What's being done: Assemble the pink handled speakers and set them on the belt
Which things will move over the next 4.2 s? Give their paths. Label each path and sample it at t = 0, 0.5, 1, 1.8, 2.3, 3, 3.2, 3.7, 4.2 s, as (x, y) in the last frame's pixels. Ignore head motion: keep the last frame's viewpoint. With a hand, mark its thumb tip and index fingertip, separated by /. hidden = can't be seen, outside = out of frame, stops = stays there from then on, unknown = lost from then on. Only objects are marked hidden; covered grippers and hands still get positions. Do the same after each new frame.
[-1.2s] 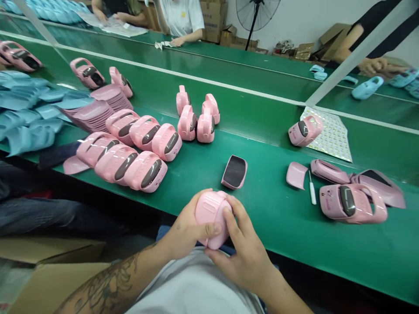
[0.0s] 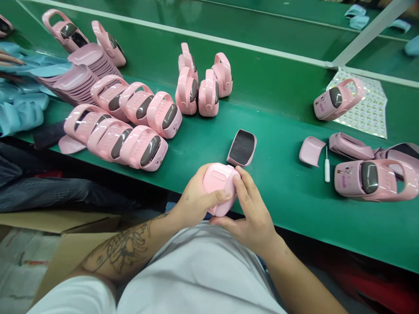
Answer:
pink handled speaker: (220, 188) (214, 192) (214, 192) (228, 191) (230, 193) (229, 193) (230, 192) (234, 192) (237, 191)
left hand: (236, 191)/(225, 168) (234, 198)/(218, 171) (227, 200)/(215, 168) (235, 203)/(220, 169) (232, 203)/(221, 165) (233, 212)/(231, 172) (232, 209)/(233, 172) (241, 215)/(235, 169) (232, 201)/(234, 169)
right hand: (210, 222)/(238, 174) (206, 222)/(228, 179) (209, 228)/(233, 183) (238, 210)/(244, 173) (232, 209)/(249, 180) (229, 208)/(240, 187) (229, 207)/(241, 187) (234, 208)/(245, 183) (240, 210)/(248, 184)

